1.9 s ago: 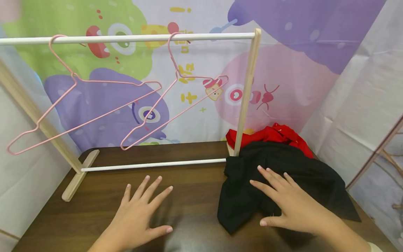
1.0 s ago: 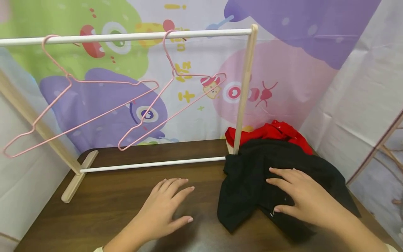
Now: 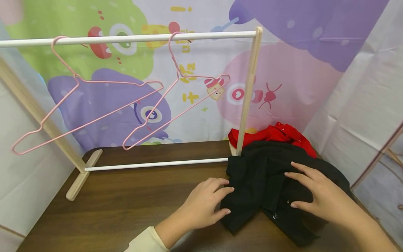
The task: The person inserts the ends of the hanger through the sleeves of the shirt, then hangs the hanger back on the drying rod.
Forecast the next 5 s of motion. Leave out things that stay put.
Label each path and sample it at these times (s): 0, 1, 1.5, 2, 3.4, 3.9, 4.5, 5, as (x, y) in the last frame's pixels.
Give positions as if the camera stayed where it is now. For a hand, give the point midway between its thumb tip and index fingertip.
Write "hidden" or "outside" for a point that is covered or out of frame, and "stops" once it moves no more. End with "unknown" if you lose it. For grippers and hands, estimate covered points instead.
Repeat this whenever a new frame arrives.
black shirt: (282, 183) (282, 183) (282, 184) (282, 184) (277, 189) (269, 191) (262, 192) (259, 191)
left hand: (228, 196) (243, 193) (243, 198) (241, 202) (224, 217) (214, 217) (207, 215) (206, 215)
right hand: (282, 187) (300, 183) (314, 182) (320, 182) (302, 203) (292, 210) (279, 216) (270, 220)

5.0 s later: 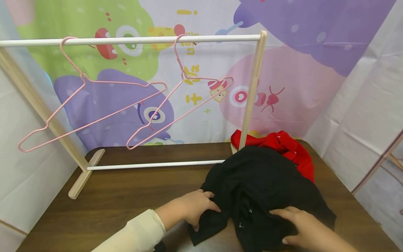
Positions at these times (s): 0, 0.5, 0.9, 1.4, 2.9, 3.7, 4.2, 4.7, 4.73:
black shirt: (261, 193) (256, 194) (251, 196) (244, 199) (239, 201) (228, 204) (218, 202) (205, 201) (204, 201)
left hand: (207, 216) (200, 216) (194, 217) (183, 220) (209, 199) (190, 195) (180, 196) (169, 199) (169, 199)
right hand: (271, 224) (256, 230) (245, 229) (236, 230) (271, 229) (257, 225) (242, 211) (229, 210) (229, 209)

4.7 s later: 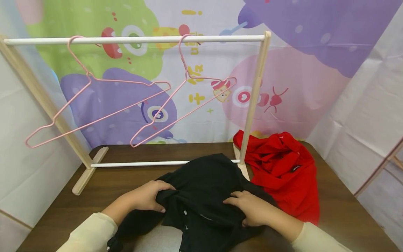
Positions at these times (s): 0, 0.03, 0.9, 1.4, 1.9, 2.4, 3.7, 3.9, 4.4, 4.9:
black shirt: (207, 200) (206, 200) (195, 195) (193, 194) (191, 193) (192, 193) stops
left hand: (171, 197) (170, 197) (162, 193) (163, 193) (162, 193) (162, 190) (171, 186) (172, 186) (171, 184) (172, 181)
right hand: (231, 209) (230, 209) (220, 197) (216, 196) (213, 192) (215, 187) (222, 200) (220, 202) (217, 206) (224, 197)

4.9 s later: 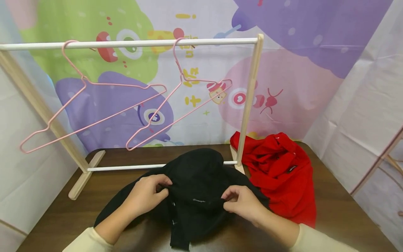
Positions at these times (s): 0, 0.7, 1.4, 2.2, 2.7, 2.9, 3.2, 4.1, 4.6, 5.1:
black shirt: (192, 195) (196, 192) (197, 189) (198, 191) (197, 193) (197, 192) stops
left hand: (169, 184) (175, 162) (177, 153) (177, 152) (178, 158) (178, 159) (172, 157) (161, 164) (150, 167) (127, 165)
right hand: (221, 199) (234, 157) (225, 147) (220, 157) (219, 166) (220, 172) (223, 164) (224, 156) (224, 159) (224, 161)

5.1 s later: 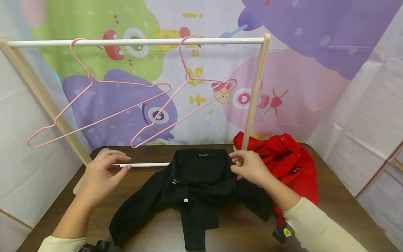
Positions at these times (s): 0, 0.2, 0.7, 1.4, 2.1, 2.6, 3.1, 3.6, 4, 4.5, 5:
pink wire hanger: (98, 104) (98, 104) (98, 104) (98, 104) (98, 104) (98, 104) (98, 105) (97, 102) (94, 101) (92, 113) (95, 133)
left hand: (132, 162) (121, 158) (100, 149) (78, 133) (64, 111) (71, 107) (75, 109) (72, 106) (68, 103) (61, 115) (63, 135)
right hand: (227, 161) (226, 161) (225, 162) (224, 163) (224, 165) (224, 166) (224, 168) stops

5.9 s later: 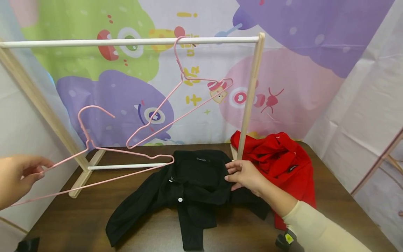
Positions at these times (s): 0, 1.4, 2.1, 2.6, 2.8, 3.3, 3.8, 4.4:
pink wire hanger: (93, 165) (139, 172) (167, 168) (177, 165) (179, 163) (186, 166) (195, 165) (205, 163)
left hand: (53, 166) (100, 171) (124, 164) (134, 162) (137, 165) (153, 167) (162, 166) (173, 163)
right hand: (222, 170) (225, 165) (225, 164) (224, 159) (223, 157) (221, 156) (217, 157) (212, 160)

